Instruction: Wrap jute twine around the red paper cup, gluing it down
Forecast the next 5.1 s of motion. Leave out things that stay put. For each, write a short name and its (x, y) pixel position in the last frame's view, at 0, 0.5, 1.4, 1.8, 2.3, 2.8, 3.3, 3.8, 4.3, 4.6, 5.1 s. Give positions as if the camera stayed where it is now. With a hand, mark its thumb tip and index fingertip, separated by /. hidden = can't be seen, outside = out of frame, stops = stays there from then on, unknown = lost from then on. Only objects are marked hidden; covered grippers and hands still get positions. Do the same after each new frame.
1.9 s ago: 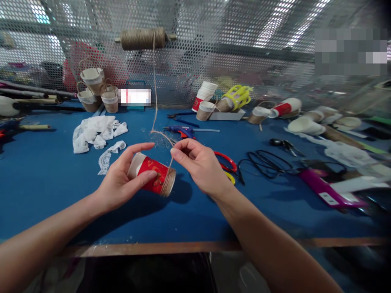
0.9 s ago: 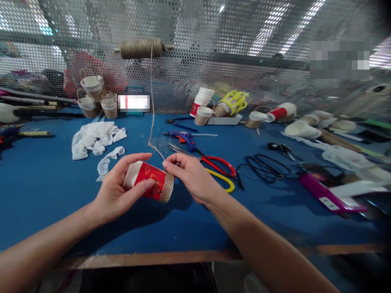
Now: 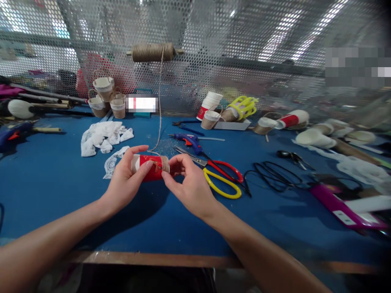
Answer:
red paper cup: (151, 167) (152, 167) (150, 166) (152, 167) (152, 164) (151, 167) (158, 160) (154, 171) (152, 166) (153, 167) (154, 171)
jute twine strand: (159, 134) (160, 134) (159, 132) (160, 130) (159, 131) (159, 133) (160, 127) (159, 130) (159, 131) (160, 126) (161, 125)
left hand: (153, 160)/(148, 148) (153, 162)/(149, 149) (151, 159)/(148, 148) (152, 158)/(149, 148) (154, 164)/(151, 149) (148, 156)/(148, 147) (145, 151)/(142, 144) (155, 163)/(160, 165) (154, 165)/(158, 168) (158, 173)/(163, 173) (160, 183)/(169, 178)
right hand: (165, 172)/(169, 167) (167, 173)/(169, 169) (168, 168)/(170, 165) (165, 172)/(169, 171) (165, 171)/(171, 172) (170, 163)/(169, 168) (174, 158)/(176, 164) (171, 162)/(175, 168) (171, 168)/(175, 172) (171, 168)/(174, 170) (172, 167)/(177, 174)

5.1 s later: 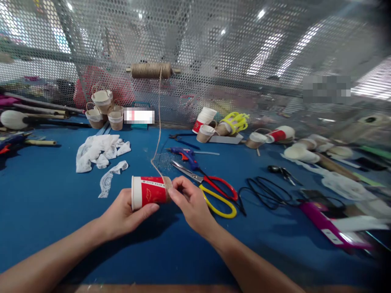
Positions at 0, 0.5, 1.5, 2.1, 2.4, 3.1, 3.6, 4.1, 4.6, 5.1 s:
red paper cup: (152, 191) (161, 211) (160, 225) (151, 197) (148, 190) (147, 185) (145, 181) stops
blue hot glue gun: (186, 155) (186, 155) (186, 155) (187, 155) (187, 154) (201, 166) (197, 186) (195, 189) (193, 191) (198, 188)
jute twine strand: (158, 144) (162, 155) (149, 159) (153, 142) (148, 139) (146, 138) stops
left hand: (157, 205)/(166, 199) (165, 227)/(154, 239) (169, 211)/(158, 222) (156, 184)/(154, 192) (153, 179)/(151, 184) (149, 175)/(150, 184) (148, 175)/(150, 181) (149, 175)/(149, 184) (148, 174)/(149, 184) (147, 179)/(149, 185)
right hand: (170, 188)/(174, 194) (167, 184)/(163, 190) (152, 199)/(155, 194) (194, 161)/(198, 163) (186, 157)/(189, 157) (191, 180)/(188, 180) (186, 195)/(189, 198) (185, 200)/(187, 202) (184, 200)/(186, 202) (189, 197)/(188, 192)

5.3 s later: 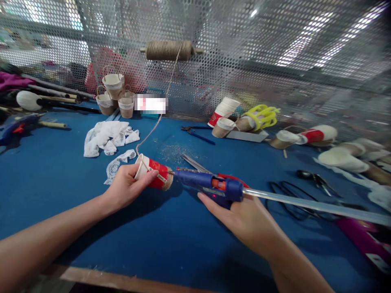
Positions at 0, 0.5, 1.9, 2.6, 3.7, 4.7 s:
blue hot glue gun: (214, 186) (215, 186) (213, 191) (218, 184) (219, 186) (222, 144)
right hand: (202, 193)/(200, 190) (203, 193)/(201, 192) (202, 198)/(199, 197) (204, 189)/(204, 192) (205, 194)/(203, 196) (214, 147)/(214, 157)

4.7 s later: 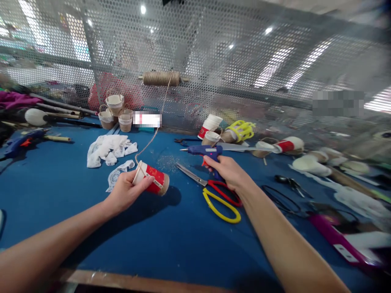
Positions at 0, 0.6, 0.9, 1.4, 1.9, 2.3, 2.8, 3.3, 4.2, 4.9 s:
red paper cup: (152, 179) (152, 180) (153, 181) (156, 187) (157, 188) (160, 194) (158, 192) (158, 193) (160, 196) (152, 183)
blue hot glue gun: (208, 154) (195, 158) stops
jute twine strand: (156, 133) (155, 132) (157, 134) (158, 134) (155, 136) (173, 142) (166, 152) (163, 151) (166, 151) (159, 146)
left hand: (152, 178)/(149, 186) (153, 178)/(150, 187) (153, 179)/(150, 188) (157, 185)/(155, 192) (159, 186)/(156, 193) (163, 190)/(163, 194) (162, 188)/(161, 191) (162, 188)/(161, 193) (162, 195)/(163, 196) (156, 175)/(155, 179)
right hand: (202, 156)/(203, 165) (193, 154)/(197, 157) (198, 169)/(194, 169) (180, 184)/(179, 185) (162, 162)/(161, 167) (181, 176)/(180, 177) (174, 186)/(171, 189) (174, 183)/(172, 187) (172, 184)/(170, 187) (164, 194)/(167, 191)

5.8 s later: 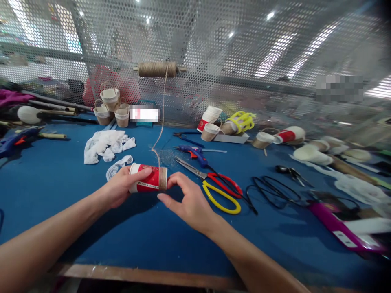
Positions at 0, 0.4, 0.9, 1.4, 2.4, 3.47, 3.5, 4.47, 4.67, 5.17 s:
red paper cup: (148, 178) (155, 179) (158, 188) (158, 192) (152, 182) (148, 170) (148, 170) (148, 170) (148, 170) (153, 170)
blue hot glue gun: (195, 153) (195, 153) (195, 153) (195, 153) (204, 142) (188, 162) (189, 162) (216, 152) (223, 149) (203, 160)
left hand: (154, 168)/(157, 174) (162, 188)/(166, 186) (166, 194)/(168, 195) (161, 182)/(157, 198) (154, 169)/(150, 183) (234, 199)/(232, 228) (235, 193)/(231, 226) (222, 193)/(218, 211) (157, 158)/(155, 157) (157, 169)/(155, 169)
right hand: (164, 191)/(169, 191) (171, 175)/(171, 172) (167, 178)/(163, 178) (167, 180)/(164, 174) (201, 159)/(202, 159) (185, 171)/(187, 164) unknown

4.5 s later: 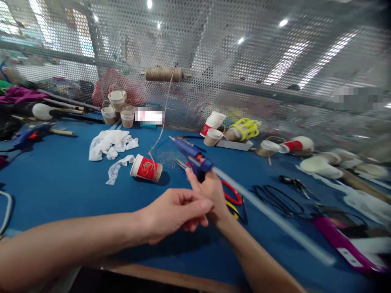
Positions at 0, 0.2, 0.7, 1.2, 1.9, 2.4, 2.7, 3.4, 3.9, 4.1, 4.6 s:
red paper cup: (147, 168) (147, 168) (152, 170) (149, 173) (154, 181) (149, 178) stops
blue hot glue gun: (214, 156) (221, 154) (201, 163) (202, 169) (190, 170) (198, 180) (195, 184) (195, 185) stops
left hand: (215, 195)/(211, 212) (157, 158)/(155, 158) (156, 169)/(155, 169) (153, 170)/(151, 171) (163, 173)/(158, 177) (154, 170)/(150, 177) (155, 168)/(151, 176) stops

